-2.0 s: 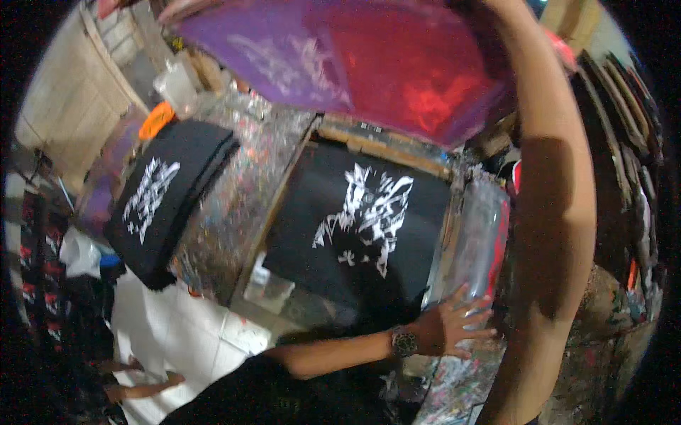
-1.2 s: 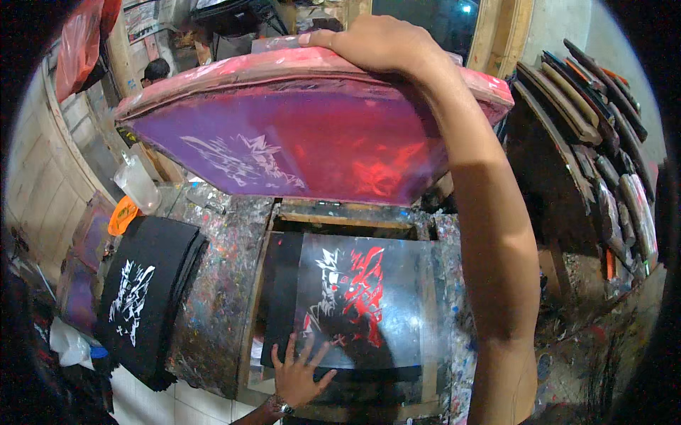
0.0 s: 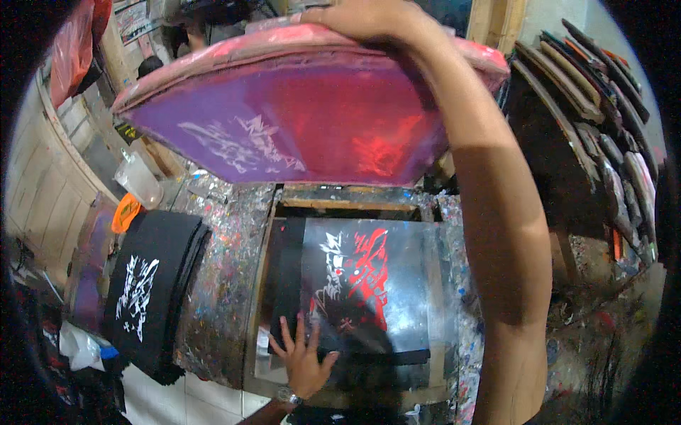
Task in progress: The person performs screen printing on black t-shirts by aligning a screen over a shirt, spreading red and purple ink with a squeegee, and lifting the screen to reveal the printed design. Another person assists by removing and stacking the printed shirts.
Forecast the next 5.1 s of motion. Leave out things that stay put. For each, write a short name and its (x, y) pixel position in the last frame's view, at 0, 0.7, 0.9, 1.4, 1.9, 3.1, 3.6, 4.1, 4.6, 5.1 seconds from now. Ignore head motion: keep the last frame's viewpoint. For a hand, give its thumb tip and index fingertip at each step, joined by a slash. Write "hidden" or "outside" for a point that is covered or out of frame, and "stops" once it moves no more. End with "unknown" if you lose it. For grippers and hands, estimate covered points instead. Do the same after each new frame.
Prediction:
purple and red printing screen frame: (309, 112) (283, 274) (302, 283) (300, 278) (304, 279) (279, 133) (288, 124) (291, 133) (311, 129) (307, 117)
wooden squeegee: (325, 21) (348, 319) (355, 350) (359, 207) (356, 349) (320, 31) (350, 29) (334, 38) (342, 36) (319, 25)
clear plastic film with red print: (367, 285) (367, 285) (367, 285) (367, 285) (367, 285) (367, 285) (367, 285) (426, 280) (371, 283) (371, 283)
black printed shirt fabric: (349, 287) hidden hidden hidden hidden (336, 290) (240, 317) (137, 312) hidden hidden
black printed shirt fabric: hidden hidden hidden hidden hidden hidden (326, 308) (326, 308) (343, 288) (346, 286)
left hand: (341, 352)/(315, 322) (264, 351)/(254, 332) (289, 372)/(273, 355) (286, 372)/(267, 355) (286, 371)/(270, 354) (315, 350)/(325, 344) (196, 329)/(168, 305) (399, 376)/(415, 346) (334, 353)/(320, 324) (336, 359)/(324, 330)
right hand: (307, 11)/(343, 12) (326, 330)/(349, 317) (344, 363)/(351, 349) (341, 213)/(353, 194) (348, 356)/(355, 345) (292, 34)/(355, 34) (343, 22)/(384, 36) (309, 43)/(362, 49) (283, 37)/(339, 34) (307, 24)/(338, 31)

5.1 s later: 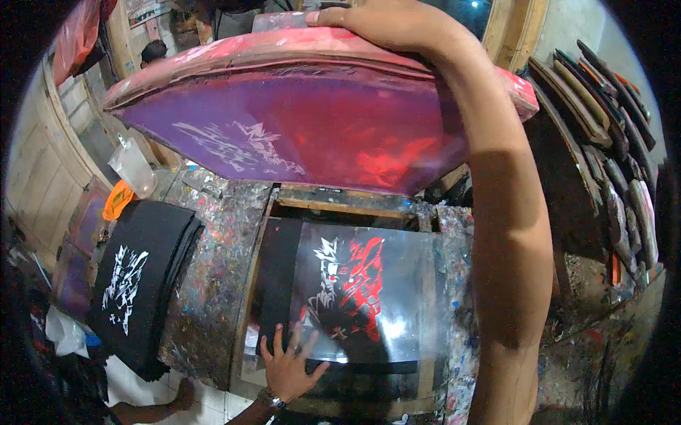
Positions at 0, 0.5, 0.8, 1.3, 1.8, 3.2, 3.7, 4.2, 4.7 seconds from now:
purple and red printing screen frame: (314, 117) (315, 118) (323, 118) (323, 118) (319, 117) (295, 283) (301, 289) stops
wooden squeegee: (335, 21) (320, 19) hidden hidden hidden (360, 239) (364, 249) (358, 216) (345, 359)
left hand: (327, 365)/(316, 335) (328, 363)/(315, 334) (325, 365)/(312, 333) (326, 366)/(313, 333) (326, 366)/(312, 333) (279, 376)/(262, 360) (275, 387)/(260, 366) (281, 378)/(264, 358) (275, 375)/(258, 359)
right hand: (324, 18)/(354, 29) (327, 14)/(340, 20) (323, 12)/(325, 14) (325, 9)/(322, 12) (321, 7)/(322, 19) (355, 239)/(354, 235) (352, 250)/(368, 245) (343, 227)/(355, 209) (327, 367)/(339, 352)

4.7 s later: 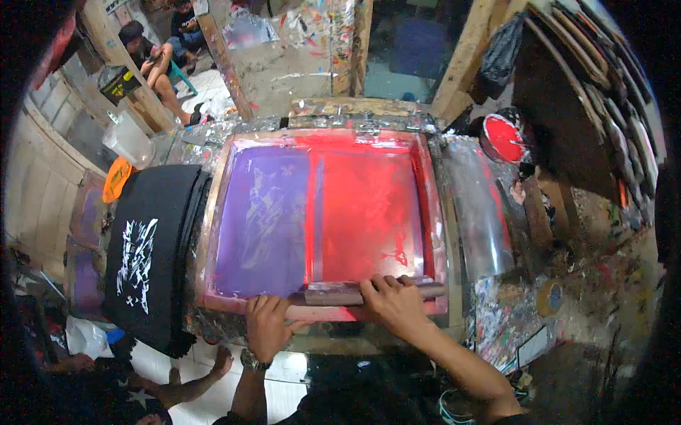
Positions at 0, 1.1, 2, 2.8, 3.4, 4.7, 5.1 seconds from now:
purple and red printing screen frame: (319, 223) (302, 57) (327, 50) (348, 36) (338, 34) (333, 178) (317, 226)
wooden squeegee: (375, 292) outside hidden outside outside (392, 173) (365, 289)
black printed shirt fabric: hidden (330, 244) (130, 330) hidden hidden hidden hidden
black printed shirt fabric: hidden hidden (266, 318) (359, 226) (356, 226) (378, 275) (378, 275)
left hand: (305, 322)/(286, 308) (285, 301)/(292, 290) outside (358, 295)/(344, 266) (361, 297)/(348, 269) (253, 225)/(233, 183) (303, 321)/(289, 308)
right hand: (358, 304)/(368, 286) outside outside outside outside (348, 192)/(395, 161) (358, 303)/(364, 285)

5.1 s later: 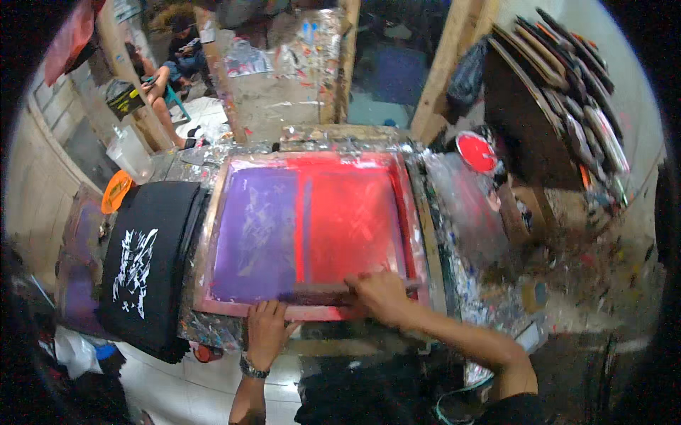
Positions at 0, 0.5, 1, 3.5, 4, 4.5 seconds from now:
purple and red printing screen frame: (312, 234) (306, 228) (311, 237) hidden (320, 70) (306, 80)
wooden squeegee: (356, 291) (358, 184) (359, 190) hidden hidden (363, 8)
left hand: (298, 323)/(285, 311) (301, 325)/(288, 307) (299, 336)/(287, 319) (256, 339)/(248, 324) (162, 344)/(158, 329) (160, 320)/(153, 297)
right hand: (351, 304)/(356, 288) (349, 192)/(354, 181) (344, 197)/(358, 180) unknown

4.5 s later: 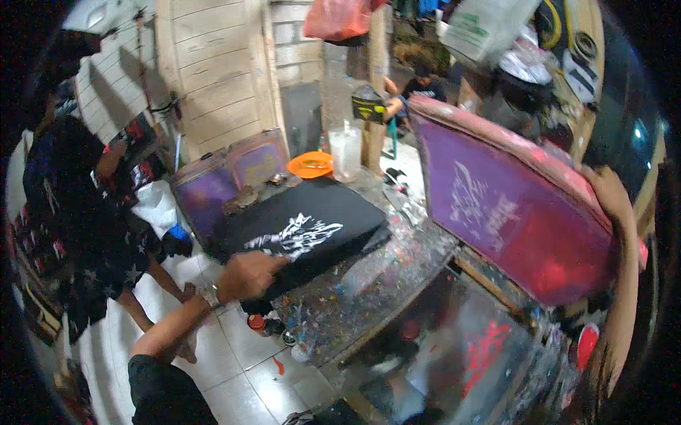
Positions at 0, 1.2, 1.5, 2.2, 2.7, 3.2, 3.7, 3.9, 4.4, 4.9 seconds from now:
purple and red printing screen frame: (516, 207) (539, 213) (536, 210) (537, 209) (538, 206) (538, 212) (530, 209) (534, 228) (439, 324) (436, 321)
wooden squeegee: (580, 170) (576, 153) (578, 150) (574, 150) hidden hidden hidden (577, 204) (428, 400) (508, 295)
clear plastic film with red print: (479, 356) (479, 356) (479, 356) (479, 356) (479, 356) (479, 356) (484, 355) (517, 342) stops
black printed shirt fabric: (298, 234) (460, 354) (463, 345) (471, 344) (475, 342) (481, 341) (489, 341) stops
left hand: (271, 278)/(285, 261) (400, 345)/(411, 325) (408, 340)/(424, 319) (411, 360)/(428, 333) (401, 354)/(432, 330) (403, 353)/(432, 330) (443, 377)/(454, 367) (496, 327)/(516, 292) (363, 380)/(363, 360) (365, 382)/(365, 361)
right hand: (586, 174)/(588, 171) (573, 154)/(576, 157) (571, 147)/(572, 150) (571, 145)/(572, 149) (571, 146)/(565, 143) (574, 139)/(571, 139) (569, 150)/(572, 152) (566, 189)/(578, 210) (417, 404)/(429, 398) (495, 295)/(508, 289)

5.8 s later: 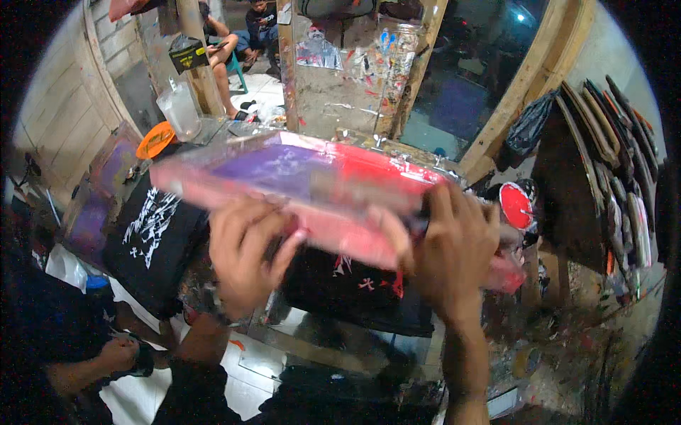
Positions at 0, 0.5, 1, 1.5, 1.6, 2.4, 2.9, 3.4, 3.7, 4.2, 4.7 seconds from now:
purple and red printing screen frame: (330, 197) (379, 96) (353, 86) (395, 89) (400, 83) (385, 88) (391, 85) (376, 118) (332, 234) (331, 232) (327, 239)
wooden squeegee: (399, 202) (420, 30) (420, 17) (426, 20) (430, 17) hidden hidden (448, 95) (369, 286) (394, 202) (366, 284)
black printed shirt fabric: (356, 287) (341, 254) (180, 218) (164, 228) (164, 228) hidden hidden hidden hidden hidden hidden
black printed shirt fabric: hidden hidden (345, 248) (370, 247) (370, 247) (366, 247) (371, 248) (396, 248) hidden hidden hidden
left hand: (317, 269)/(302, 251) (277, 308)/(282, 302) (103, 225)/(95, 205) (336, 294)/(341, 262) (334, 302)/(335, 268) (319, 285)/(326, 254) (321, 288)/(330, 256) (356, 200)/(345, 147) (284, 317)/(279, 297) (300, 326)/(288, 307) (292, 331)/(282, 310)
right hand: (381, 215)/(430, 206) (414, 30)/(452, 51) (410, 13)/(440, 32) (411, 17)/(435, 25) (422, 10)/(447, 24) (420, 9)/(434, 18) (429, 12)/(421, 12) (394, 76)/(440, 92) (355, 300)/(370, 283) (382, 206)/(391, 195) (371, 288)/(375, 272)

